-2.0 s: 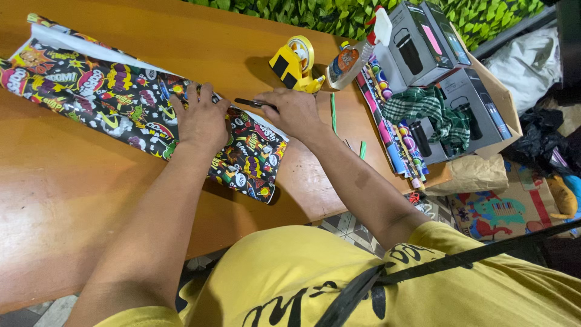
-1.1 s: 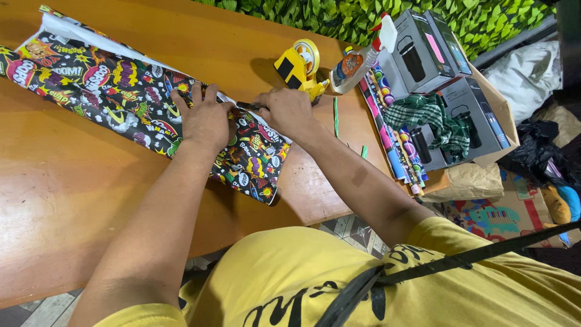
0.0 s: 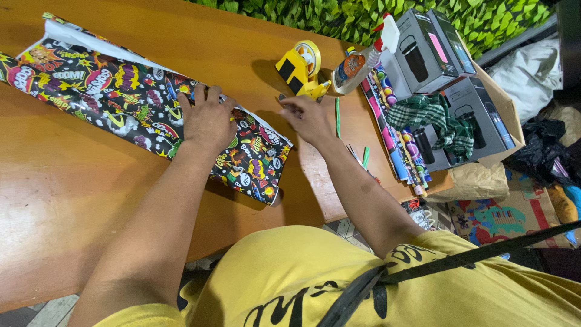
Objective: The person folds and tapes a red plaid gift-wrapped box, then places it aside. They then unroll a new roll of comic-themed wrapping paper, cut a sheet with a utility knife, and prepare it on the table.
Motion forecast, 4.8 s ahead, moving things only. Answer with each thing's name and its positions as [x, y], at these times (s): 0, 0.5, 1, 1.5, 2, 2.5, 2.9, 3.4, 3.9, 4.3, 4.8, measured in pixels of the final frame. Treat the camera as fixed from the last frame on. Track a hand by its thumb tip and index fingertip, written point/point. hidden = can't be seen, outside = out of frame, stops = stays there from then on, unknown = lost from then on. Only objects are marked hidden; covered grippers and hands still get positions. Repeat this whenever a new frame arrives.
comic-print wrapping paper: [150, 106] [144, 102] [141, 108] [171, 125] [190, 124] [195, 121] [182, 22] [162, 80] [174, 87] [185, 91] [187, 89]
blue utility knife: [284, 99] [291, 110] [300, 124] stops
left hand: [230, 125]/[230, 104] [223, 106]/[225, 99] [222, 127]/[221, 123] [222, 131]/[219, 126] [199, 81]/[185, 75] [210, 83]/[205, 78] [181, 45]/[176, 36] [183, 129]/[182, 132] [156, 141]/[154, 132] [175, 146]/[172, 141] [186, 137]/[192, 131]
right hand: [282, 116]/[282, 105] [260, 117]/[243, 108] [256, 114]/[227, 90] [239, 115]/[219, 84] [237, 116]/[213, 89] [235, 104]/[214, 80] [224, 62]/[210, 58] [212, 138]/[203, 122] [227, 120]/[229, 113] [226, 139]/[226, 129] [285, 116]/[297, 100]

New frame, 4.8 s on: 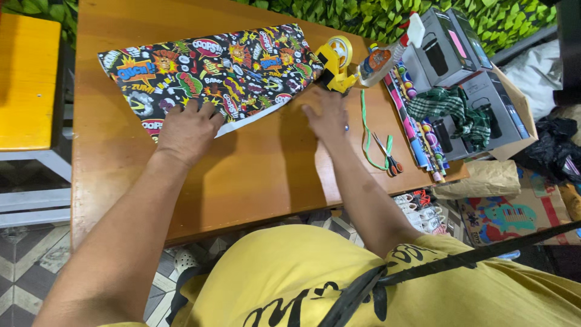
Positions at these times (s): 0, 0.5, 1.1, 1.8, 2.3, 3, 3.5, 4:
comic-print wrapping paper: [211, 77] [212, 74] [258, 78] [264, 79] [265, 80] [264, 80] [265, 79] [265, 85]
blue utility knife: [344, 123] [318, 111] [304, 144] [310, 143] [309, 143] [314, 141] [361, 142] [361, 142]
left hand: [208, 126]/[214, 119] [203, 121]/[204, 115] [263, 129]/[257, 120] [268, 128]/[263, 124] [267, 130]/[262, 126] [266, 125]/[262, 127] [271, 109]/[262, 113] [250, 35]/[253, 46]
right hand: [304, 108]/[317, 92] [301, 122]/[306, 108] [292, 160]/[294, 146] [293, 156]/[296, 143] [293, 155]/[296, 143] [307, 152]/[309, 141] [302, 116]/[302, 127] [289, 95]/[287, 107]

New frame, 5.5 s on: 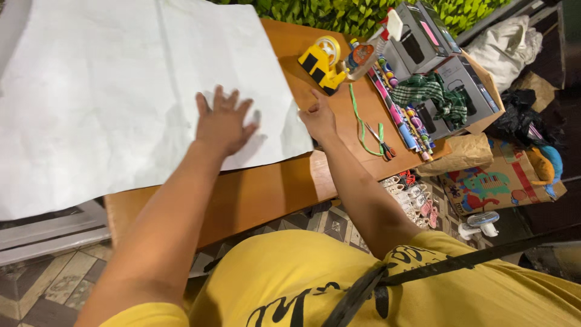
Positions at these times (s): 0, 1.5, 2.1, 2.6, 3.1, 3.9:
comic-print wrapping paper: [150, 95] [130, 117] [97, 122] [86, 131] [86, 131] [94, 128]
yellow tape dispenser: [323, 64] [323, 64] [263, 66] [264, 66] [264, 66] [252, 58]
left hand: [252, 123]/[246, 99] [261, 130]/[261, 97] [240, 156]/[225, 113] [225, 151]/[221, 122] [230, 158]/[226, 125] [237, 151]/[232, 121]
right hand: [304, 117]/[314, 93] [267, 99]/[261, 86] [262, 92]/[281, 83] [217, 88]/[225, 86] [234, 85]/[222, 75] [249, 94]/[260, 70]

